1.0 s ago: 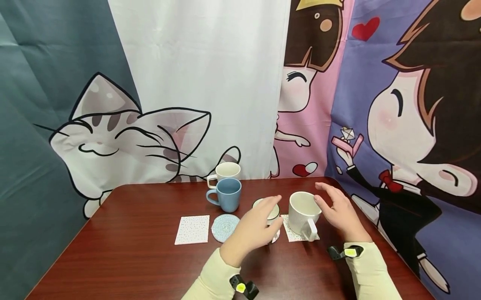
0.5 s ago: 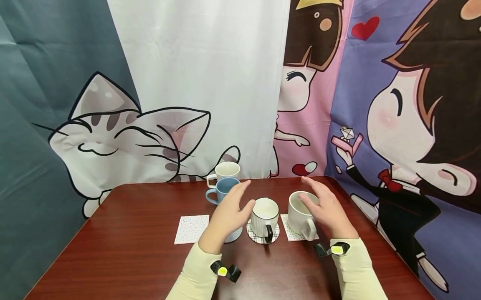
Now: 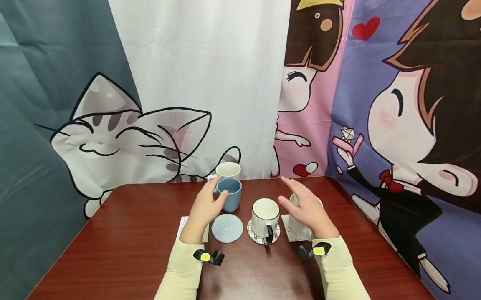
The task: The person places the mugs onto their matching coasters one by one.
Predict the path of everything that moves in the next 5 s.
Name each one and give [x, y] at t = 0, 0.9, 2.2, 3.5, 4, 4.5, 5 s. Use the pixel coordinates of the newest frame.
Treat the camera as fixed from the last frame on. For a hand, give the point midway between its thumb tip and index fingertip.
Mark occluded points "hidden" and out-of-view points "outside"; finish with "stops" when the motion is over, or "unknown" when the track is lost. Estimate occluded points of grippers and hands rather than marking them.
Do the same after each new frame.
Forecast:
blue mug: [231, 194] [231, 194] [226, 194] [226, 194] [227, 192] [226, 197] [229, 205]
left hand: [223, 184] [211, 191] [212, 196] [222, 203] [221, 201] [215, 205] [215, 213]
right hand: [280, 189] [240, 219] [229, 246] stops

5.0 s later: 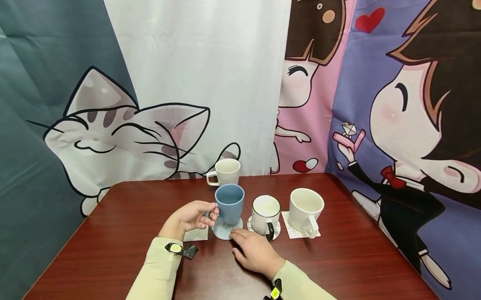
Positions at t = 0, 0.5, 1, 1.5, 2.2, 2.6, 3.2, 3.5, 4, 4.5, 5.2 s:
left hand: [215, 211] [211, 214] [211, 219] [208, 186] [211, 192] [211, 193] [208, 196] [209, 195] [210, 192] [211, 195] [211, 197]
right hand: [230, 244] [230, 244] [231, 242] [234, 224] [232, 218] [232, 217] [236, 215] [234, 214] [229, 215] [232, 215] [234, 214]

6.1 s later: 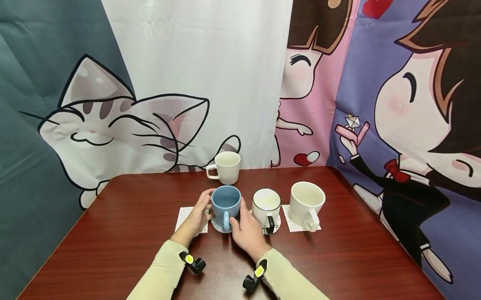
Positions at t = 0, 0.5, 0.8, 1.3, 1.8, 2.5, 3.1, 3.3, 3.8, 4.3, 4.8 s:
left hand: [212, 193] [213, 195] [213, 196] [213, 196] [212, 195] [214, 191] [212, 187] [211, 186] [208, 180] [203, 166] [204, 164]
right hand: [235, 208] [235, 210] [234, 210] [235, 210] [234, 210] [236, 203] [237, 194] [238, 190] [245, 183] [246, 181] [247, 181]

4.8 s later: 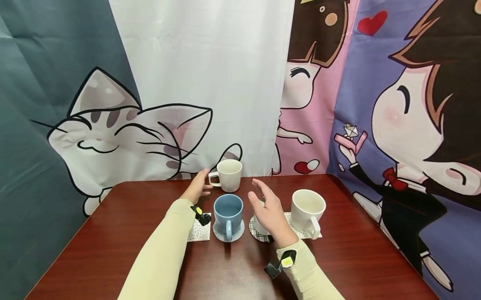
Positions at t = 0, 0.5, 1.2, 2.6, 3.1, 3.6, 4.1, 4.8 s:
smooth cream mug: [229, 175] [227, 176] [221, 178] [199, 180] [193, 185] [195, 190] [194, 195] [191, 204]
left hand: [206, 170] [213, 179] [216, 187] [195, 187] [188, 194] [188, 201] [188, 205] [178, 215]
right hand: [250, 187] [251, 186] [251, 187] [213, 222] [194, 245] [197, 252] stops

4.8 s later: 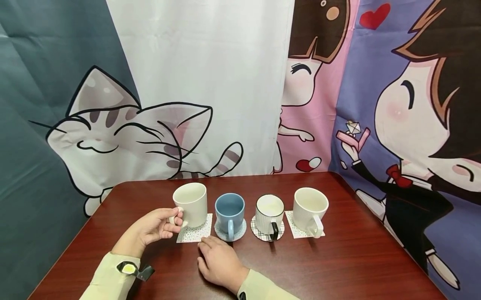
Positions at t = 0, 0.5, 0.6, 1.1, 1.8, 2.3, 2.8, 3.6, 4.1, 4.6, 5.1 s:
smooth cream mug: [191, 204] [192, 209] [192, 210] [193, 212] stops
left hand: [178, 215] [176, 221] [176, 223] [177, 229] [174, 199] [173, 202] [173, 204] [174, 207] [174, 207] [176, 209] [176, 211]

